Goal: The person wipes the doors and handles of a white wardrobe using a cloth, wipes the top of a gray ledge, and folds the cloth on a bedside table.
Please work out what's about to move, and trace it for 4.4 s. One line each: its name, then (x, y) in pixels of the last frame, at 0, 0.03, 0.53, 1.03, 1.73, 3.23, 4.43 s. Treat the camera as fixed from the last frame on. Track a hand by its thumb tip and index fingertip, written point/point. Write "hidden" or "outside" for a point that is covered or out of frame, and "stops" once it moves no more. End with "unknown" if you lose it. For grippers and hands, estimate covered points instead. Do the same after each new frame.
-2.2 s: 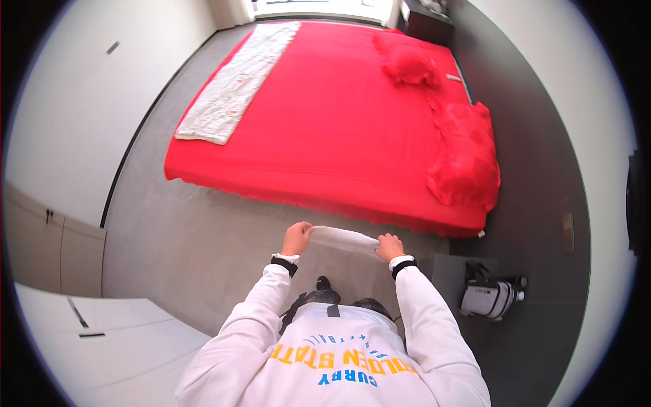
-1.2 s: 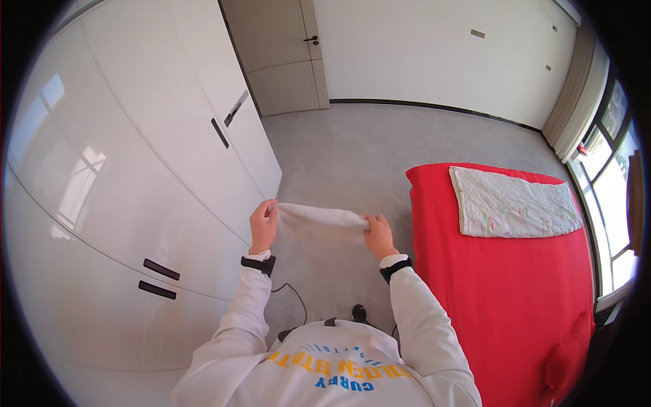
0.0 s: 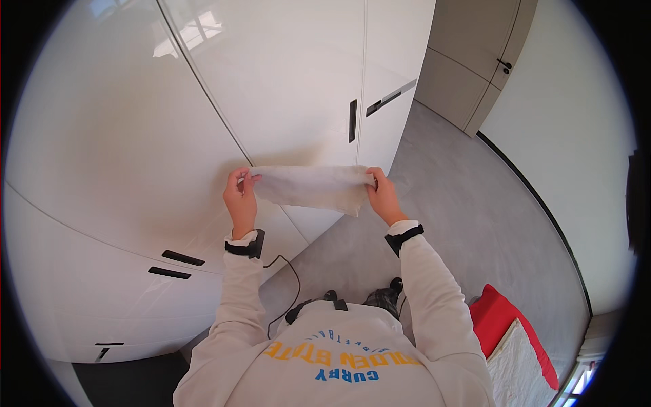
light gray cloth: (310, 187) (312, 184) (349, 140) (372, 101) (360, 78) (408, 58) (408, 59)
left hand: (248, 173)/(248, 170) (249, 170)/(249, 167) (285, 132)/(283, 130) (325, 105)/(316, 92) (345, 89)/(336, 69) (402, 74)/(397, 55) (412, 67)/(406, 51)
right hand: (368, 185)/(368, 171) (369, 181)/(368, 169) (394, 135)/(388, 129) (408, 93)/(408, 83) (376, 69)/(384, 48) (418, 46)/(416, 36) (406, 61)/(398, 43)

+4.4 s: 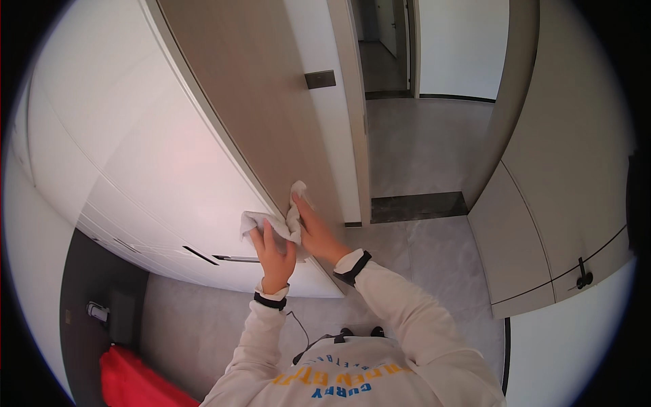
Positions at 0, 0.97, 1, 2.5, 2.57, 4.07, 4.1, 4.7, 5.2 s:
light gray cloth: (283, 226) (284, 218) (286, 220) (498, 251) (509, 258) (603, 282) (605, 281) (595, 284) (594, 284)
beige room door with black handle: (554, 183) (554, 183) (554, 183) (554, 183) (554, 183) hidden hidden hidden (630, 223)
left hand: (288, 239)/(266, 218) (284, 237)/(256, 234) (286, 239)/(260, 235) (460, 242)/(463, 238) (475, 245)/(477, 241) (598, 275)/(606, 264) (600, 274)/(608, 263) (591, 289)/(597, 270) (589, 293)/(594, 274)
right hand: (299, 223)/(296, 192) (290, 199)/(293, 167) (292, 202)/(294, 170) (529, 248)/(530, 241) (541, 256)/(543, 249) (611, 274)/(616, 275) (611, 272)/(617, 273) (594, 275)/(600, 270) (593, 274)/(598, 271)

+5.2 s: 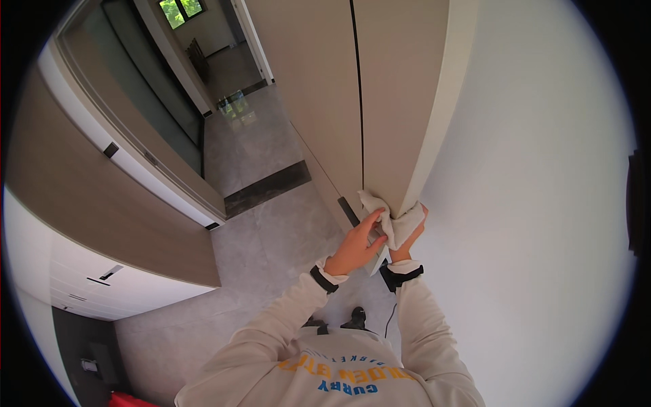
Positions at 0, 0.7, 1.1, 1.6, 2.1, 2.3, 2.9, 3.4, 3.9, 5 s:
light gray cloth: (395, 222) (391, 224) (389, 225) (374, 232) (309, 249) (287, 250) (249, 258) (255, 259) (269, 272) (262, 264)
beige room door with black handle: (356, 102) (351, 110) (347, 110) (334, 107) (276, 114) (259, 122) (235, 157) (227, 184) (234, 200) (232, 196)
left hand: (384, 239)/(381, 209) (383, 238)/(379, 212) (381, 238)/(377, 212) (365, 242)/(361, 218) (291, 251)/(284, 231) (270, 252)/(258, 232) (233, 254)/(222, 239) (230, 253)/(223, 245) (238, 267)/(232, 264) (239, 263)/(237, 254)
right hand: (381, 209)/(411, 198) (382, 211)/(409, 203) (379, 211)/(408, 203) (366, 219)/(392, 211) (321, 235)/(340, 221) (298, 231)/(315, 215) (258, 232)/(267, 218) (286, 242)/(292, 232) (308, 260)/(312, 255) (261, 251)/(259, 240)

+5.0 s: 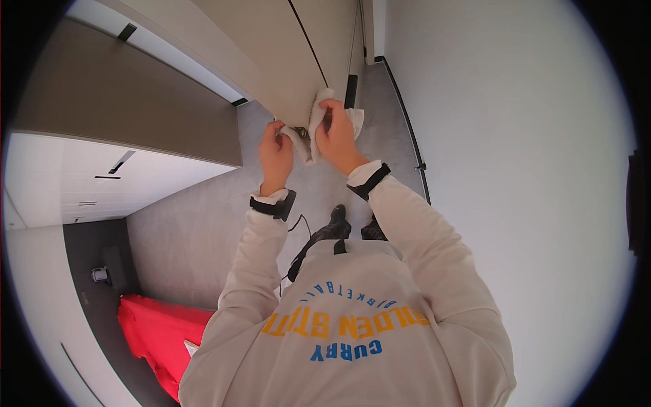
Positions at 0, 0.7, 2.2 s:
light gray cloth: (315, 137) (318, 139) (328, 132)
beige room door with black handle: (290, 51) (293, 33) (341, 28)
left hand: (284, 135)/(283, 123) (284, 120)/(285, 108) (315, 121)/(309, 96)
right hand: (319, 121)/(320, 106) (331, 97)/(340, 76) (342, 123)/(357, 92)

